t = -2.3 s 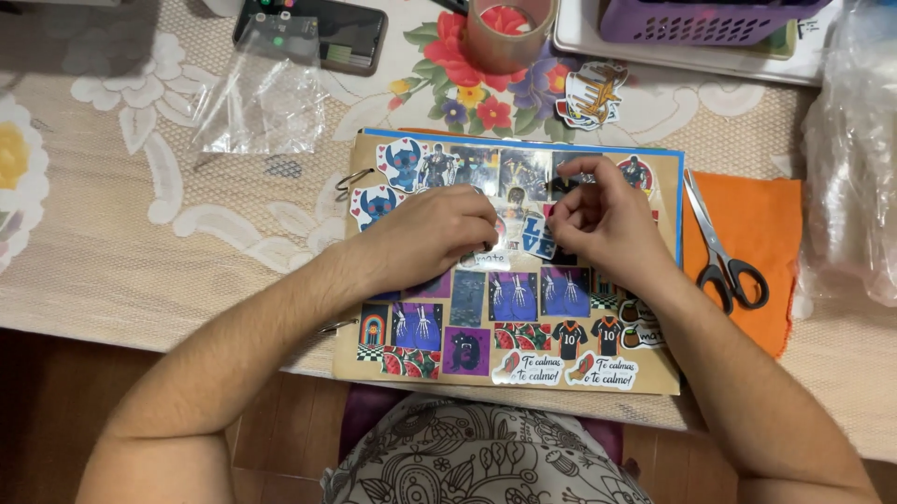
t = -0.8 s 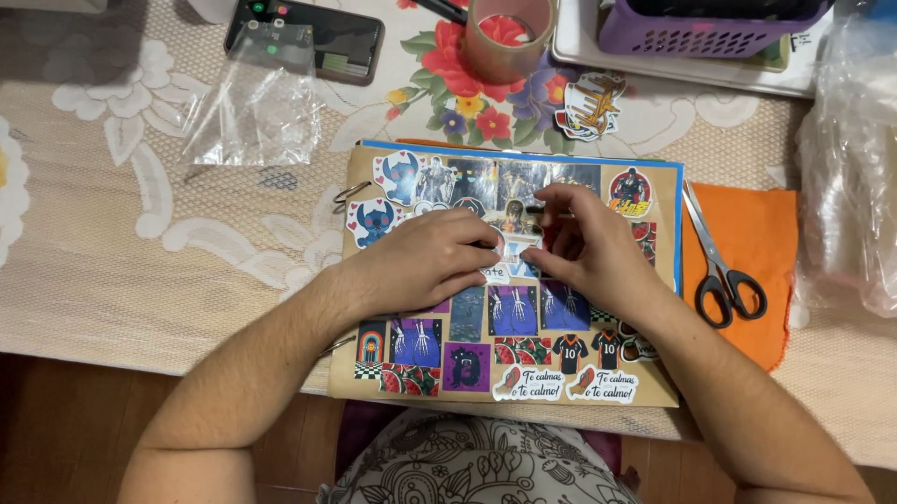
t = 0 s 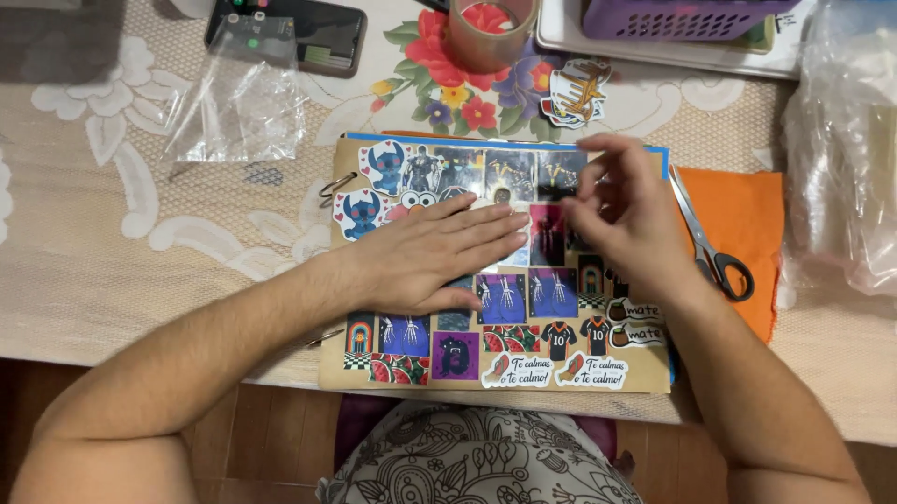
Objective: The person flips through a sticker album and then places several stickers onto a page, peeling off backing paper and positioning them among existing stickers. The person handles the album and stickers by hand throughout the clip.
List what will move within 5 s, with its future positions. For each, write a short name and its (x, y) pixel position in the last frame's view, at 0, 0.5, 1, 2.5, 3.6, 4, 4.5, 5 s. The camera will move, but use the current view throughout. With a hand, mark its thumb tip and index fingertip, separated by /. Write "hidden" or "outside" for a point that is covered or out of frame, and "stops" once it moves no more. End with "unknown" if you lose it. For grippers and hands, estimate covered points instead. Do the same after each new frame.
left hand: (485, 316)/(524, 240) (488, 321)/(535, 255) (487, 311)/(528, 245) (360, 252)/(356, 251) (361, 276)/(363, 249) (368, 270)/(370, 261) (370, 342)/(328, 190) (383, 344)/(324, 189)
right hand: (569, 206)/(591, 141) (677, 177)/(727, 127) (632, 205)/(673, 140) (624, 205)/(660, 132) (417, 261)/(384, 217) (415, 258)/(385, 216) (400, 275)/(370, 222) (385, 281)/(367, 199)

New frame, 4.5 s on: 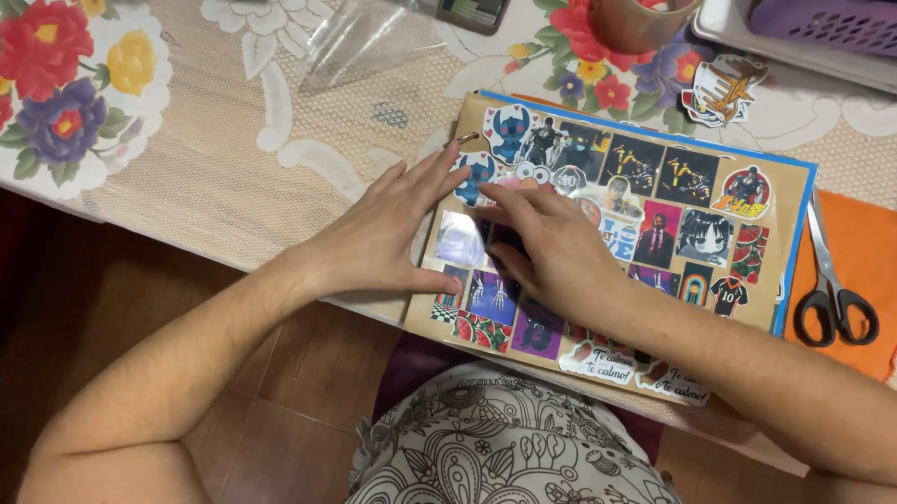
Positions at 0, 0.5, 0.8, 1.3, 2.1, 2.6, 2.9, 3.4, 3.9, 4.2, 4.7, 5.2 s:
left hand: (462, 301)/(458, 147) (468, 307)/(455, 144) (468, 307)/(454, 144) (463, 225)/(458, 185) (452, 211)/(449, 207) (450, 210)/(446, 208) (464, 219)/(461, 220) (488, 246)/(468, 242) (501, 263)/(508, 220) (515, 234)/(508, 227) (514, 235)/(511, 230) (500, 311)/(516, 182)
right hand: (498, 244)/(485, 187) (482, 247)/(485, 163) (482, 231)/(483, 160) (487, 221)/(494, 161) (498, 208)/(508, 146) (496, 210)/(503, 147) (501, 204)/(510, 138) (537, 280)/(543, 187) (550, 242)/(555, 166) (556, 237)/(555, 163) (541, 233)/(558, 164) (541, 248)/(570, 159)

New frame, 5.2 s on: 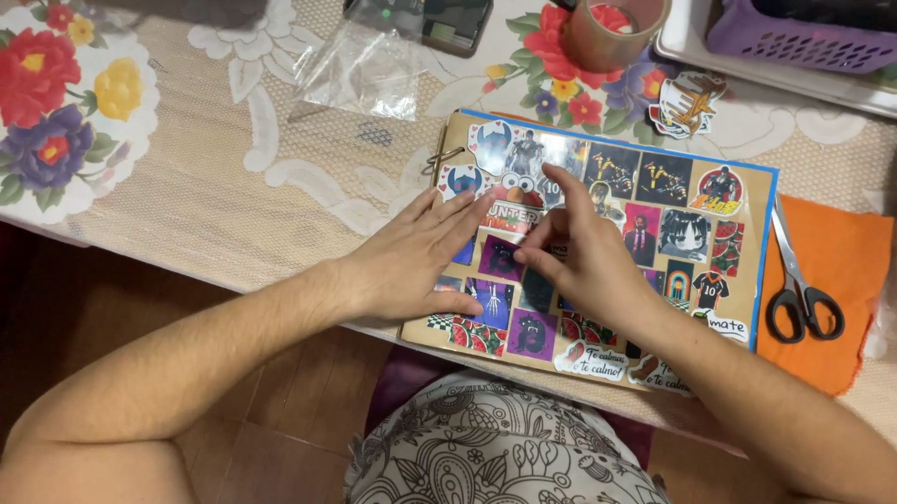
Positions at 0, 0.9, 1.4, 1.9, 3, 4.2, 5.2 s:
left hand: (485, 317)/(495, 193) (478, 302)/(472, 242) (482, 302)/(485, 247) (502, 320)/(517, 249) (457, 339)/(472, 236) (473, 342)/(491, 223) (449, 289)/(441, 266)
right hand: (522, 255)/(543, 170) (513, 241)/(530, 162) (514, 241)/(529, 161) (584, 275)/(605, 194) (518, 256)/(520, 178) (507, 285)/(513, 213) (505, 281)/(476, 217)

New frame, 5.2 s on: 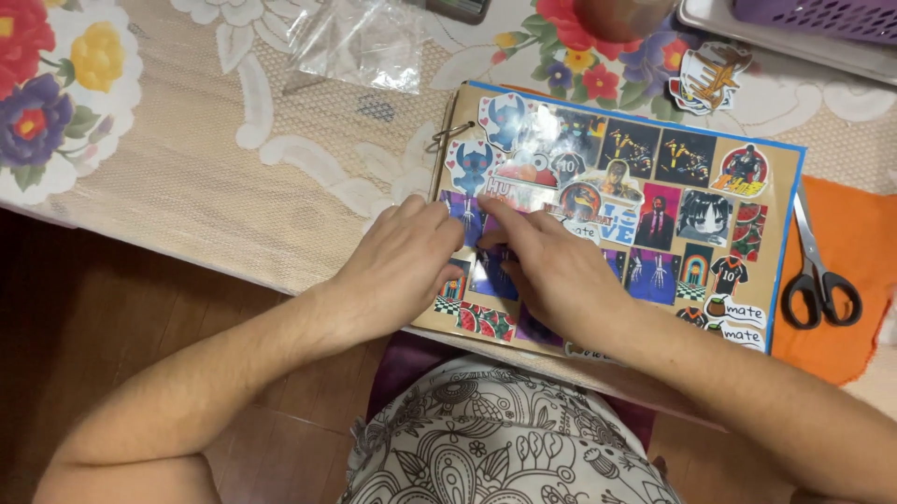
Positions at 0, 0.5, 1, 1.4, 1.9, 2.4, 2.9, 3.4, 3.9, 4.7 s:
rainbow archway sticker with checkered floor: (451, 287) (451, 287) (453, 280) (461, 193) (451, 225) (481, 206) (501, 208) (396, 154) (408, 160) (410, 164)
watermelon pattern sticker: (485, 321) (485, 321) (485, 321) (485, 321) (485, 321) (485, 321) (481, 322) (466, 262) (454, 261) (454, 258)
left hand: (457, 275)/(449, 251) (453, 269)/(460, 260) (458, 259)/(459, 265) (451, 185)/(452, 172) (447, 219)/(447, 209) (462, 287)/(464, 218) (468, 349)/(483, 235) (430, 243)/(392, 178) (431, 245)/(397, 180) (431, 247)/(404, 184)
right hand: (515, 268)/(486, 201) (510, 264)/(490, 216) (502, 269)/(483, 221) (511, 260)/(524, 174) (496, 304)/(500, 215) (502, 350)/(509, 254) (508, 341)/(510, 257) (489, 269)/(501, 187) (477, 261)/(487, 176) (478, 256)/(479, 187)

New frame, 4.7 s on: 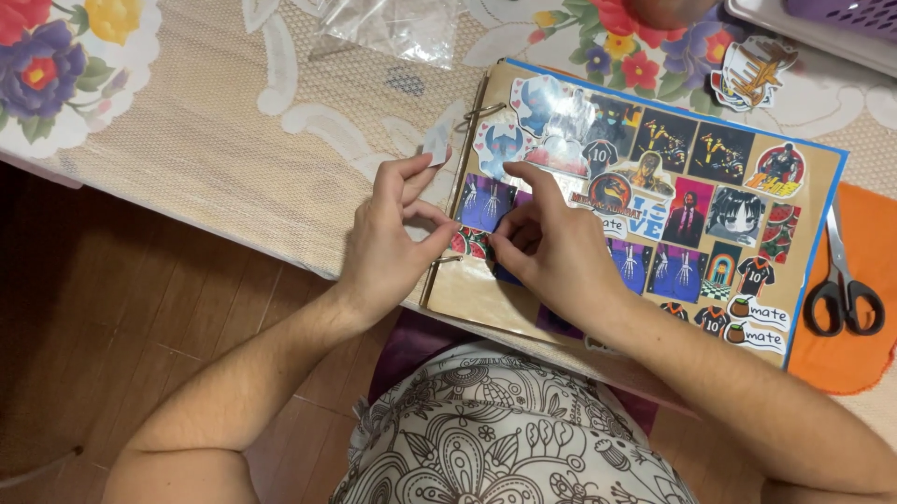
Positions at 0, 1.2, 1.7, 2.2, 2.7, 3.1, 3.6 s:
rainbow archway sticker with checkered floor: (437, 143) (461, 279) (474, 285) (460, 289) (472, 281) stops
left hand: (451, 230)/(428, 164) (474, 263)/(473, 249) (482, 269)/(477, 236) (459, 325)/(456, 312) (474, 336)/(471, 307) (471, 338)/(468, 305) (483, 339)/(471, 296)
right hand: (500, 243)/(506, 171) (488, 265)/(496, 192) (495, 267)/(496, 193) (486, 272)/(488, 205) (496, 263)/(502, 193) (496, 263)/(501, 193) (493, 263)/(495, 190)

